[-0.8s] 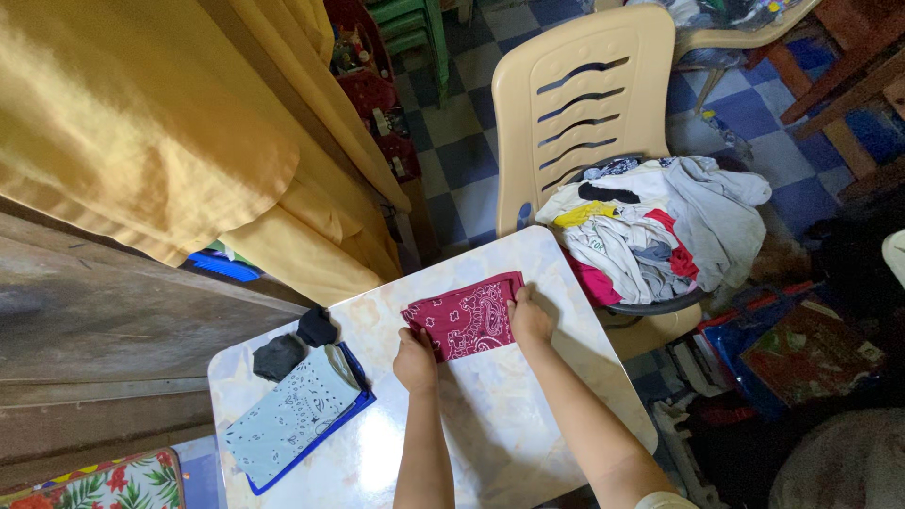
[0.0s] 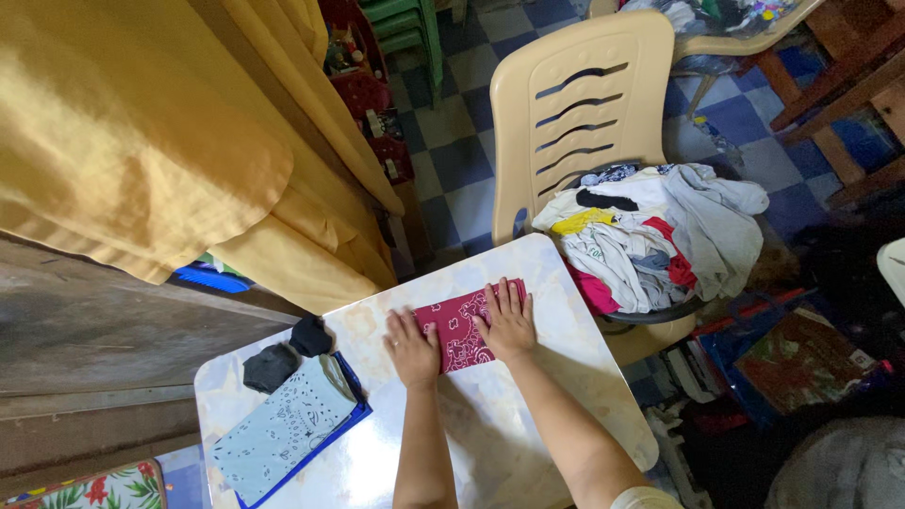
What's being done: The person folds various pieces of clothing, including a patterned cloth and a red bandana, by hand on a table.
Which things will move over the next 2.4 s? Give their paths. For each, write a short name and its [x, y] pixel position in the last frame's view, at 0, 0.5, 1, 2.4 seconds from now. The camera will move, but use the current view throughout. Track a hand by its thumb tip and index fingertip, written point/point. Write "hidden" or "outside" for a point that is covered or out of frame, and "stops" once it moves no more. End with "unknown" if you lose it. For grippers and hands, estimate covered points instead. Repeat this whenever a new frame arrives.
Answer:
red bandana: [462, 328] [462, 357] [335, 440] [271, 434]
left hand: [439, 325]/[410, 306] [437, 344]/[427, 330] [297, 423]/[312, 406] [249, 440]/[243, 456]
right hand: [472, 320]/[486, 286] [460, 346]/[444, 302] [335, 422]/[319, 412] [287, 416]/[305, 400]

